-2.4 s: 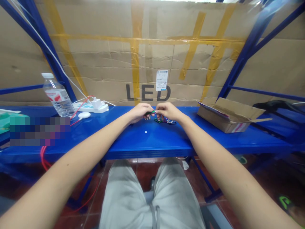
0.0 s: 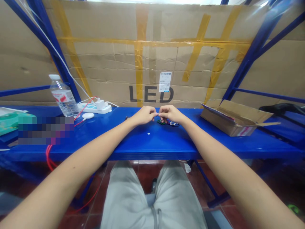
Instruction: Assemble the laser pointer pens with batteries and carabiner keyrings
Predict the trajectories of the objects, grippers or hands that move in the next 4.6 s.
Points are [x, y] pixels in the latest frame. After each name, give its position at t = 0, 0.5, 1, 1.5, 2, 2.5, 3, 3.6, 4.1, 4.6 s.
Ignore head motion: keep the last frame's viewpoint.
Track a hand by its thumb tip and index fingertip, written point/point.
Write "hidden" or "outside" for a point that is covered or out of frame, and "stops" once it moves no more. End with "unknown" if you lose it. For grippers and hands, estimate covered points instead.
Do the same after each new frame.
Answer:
left hand: [158, 114]/[155, 118] [158, 112]/[158, 114] [159, 113]/[160, 114] [158, 113]/[159, 114] [157, 111]/[158, 113] [159, 114]/[158, 111] [159, 113]/[158, 113] [159, 114]/[160, 112] [157, 114]/[159, 115] [157, 111]/[159, 110]

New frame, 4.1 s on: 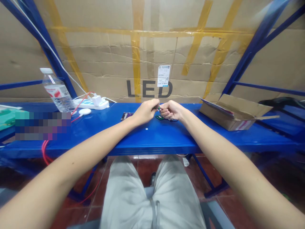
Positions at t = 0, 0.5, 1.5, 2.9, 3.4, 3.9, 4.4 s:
green laser pointer pen: [157, 108] [156, 108] [156, 106] hidden hidden [148, 102] [146, 101]
left hand: [155, 109]/[157, 111] [155, 106]/[158, 105] [156, 104]/[152, 110] [155, 110]/[162, 111] [155, 109]/[158, 109] [151, 103]/[150, 103] [151, 101]/[150, 102]
right hand: [160, 109]/[162, 107] [160, 110]/[163, 107] [156, 106]/[161, 107] [166, 113]/[163, 107] [159, 106]/[162, 107] [158, 120]/[158, 118] [156, 109]/[158, 110]

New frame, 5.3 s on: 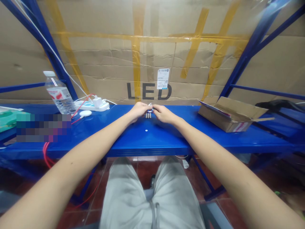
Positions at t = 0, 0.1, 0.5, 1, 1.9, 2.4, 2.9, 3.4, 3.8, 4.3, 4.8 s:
left hand: [155, 106]/[146, 111] [155, 107]/[147, 111] [150, 107]/[150, 107] [153, 109]/[152, 107] [152, 108]/[152, 106] [146, 91]/[155, 94] [143, 89]/[152, 94] [143, 90]/[153, 96] [137, 88]/[152, 96] stops
right hand: [153, 110]/[148, 110] [154, 110]/[149, 111] [157, 108]/[152, 109] [157, 108]/[153, 109] [153, 110]/[152, 112] [153, 107]/[154, 109] [151, 110]/[151, 112] stops

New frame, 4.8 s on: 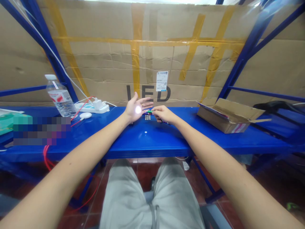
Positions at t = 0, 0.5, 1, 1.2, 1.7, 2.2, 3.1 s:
small carabiner keyring: hidden hidden hidden hidden hidden [154, 107] [154, 114]
left hand: [137, 91]/[152, 98] [137, 91]/[152, 98] [137, 91]/[152, 98] [138, 91]/[152, 98] [150, 100]/[152, 102] [147, 106]/[146, 106] [142, 111]/[146, 113]
right hand: [152, 113]/[152, 115] [151, 112]/[153, 115] [152, 112]/[153, 114] [151, 112]/[152, 114] [151, 110]/[153, 113] [154, 108]/[151, 105] [159, 112]/[152, 114]

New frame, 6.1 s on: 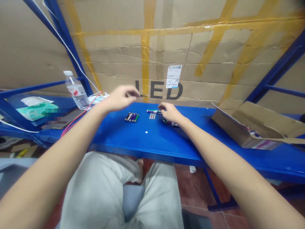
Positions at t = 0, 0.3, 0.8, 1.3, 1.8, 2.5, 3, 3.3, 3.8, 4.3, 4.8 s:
green laser pointer pen: [137, 118] [137, 118] [136, 118] [140, 118] [141, 119] [141, 119] [141, 119] [141, 119] [141, 119] [141, 119] [144, 116]
left hand: [136, 99]/[140, 97] [136, 115]/[144, 113] [140, 116]/[144, 115] [136, 116]/[142, 115] [141, 114]/[144, 116] [139, 113]/[141, 114] [139, 110]/[142, 110] [138, 111]/[139, 111] [136, 114]/[137, 115] [143, 114]/[142, 114] [148, 116]/[150, 113]
right hand: [162, 111]/[157, 108] [161, 111]/[157, 111] [158, 114]/[152, 114] [160, 112]/[155, 113] stops

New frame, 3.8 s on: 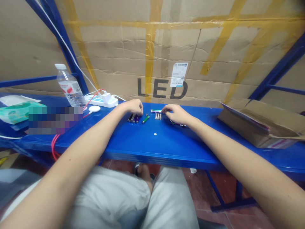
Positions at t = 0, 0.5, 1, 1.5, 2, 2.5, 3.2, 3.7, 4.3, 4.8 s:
green laser pointer pen: [146, 119] [146, 119] [150, 116] [166, 103] [167, 104] [166, 109] [163, 114] [164, 113] [166, 110] [164, 113]
silver button battery: hidden hidden hidden hidden hidden hidden [157, 122] [157, 122] [157, 121] [159, 114]
left hand: [140, 114]/[141, 115] [148, 113]/[146, 114] [154, 116]/[156, 112] [158, 108]/[160, 110] [153, 118]/[160, 122] [152, 118]/[156, 121] [157, 112]/[159, 111] [163, 110]/[164, 112] [154, 119]/[157, 121] [156, 116]/[159, 116]
right hand: [168, 113]/[161, 113] [168, 112]/[162, 111] [168, 111]/[162, 111] [166, 108]/[166, 109] [168, 109]/[167, 108] [167, 113]/[164, 111] [166, 118]/[164, 119] [165, 116]/[162, 115] [167, 112]/[163, 112] [166, 115]/[163, 115]

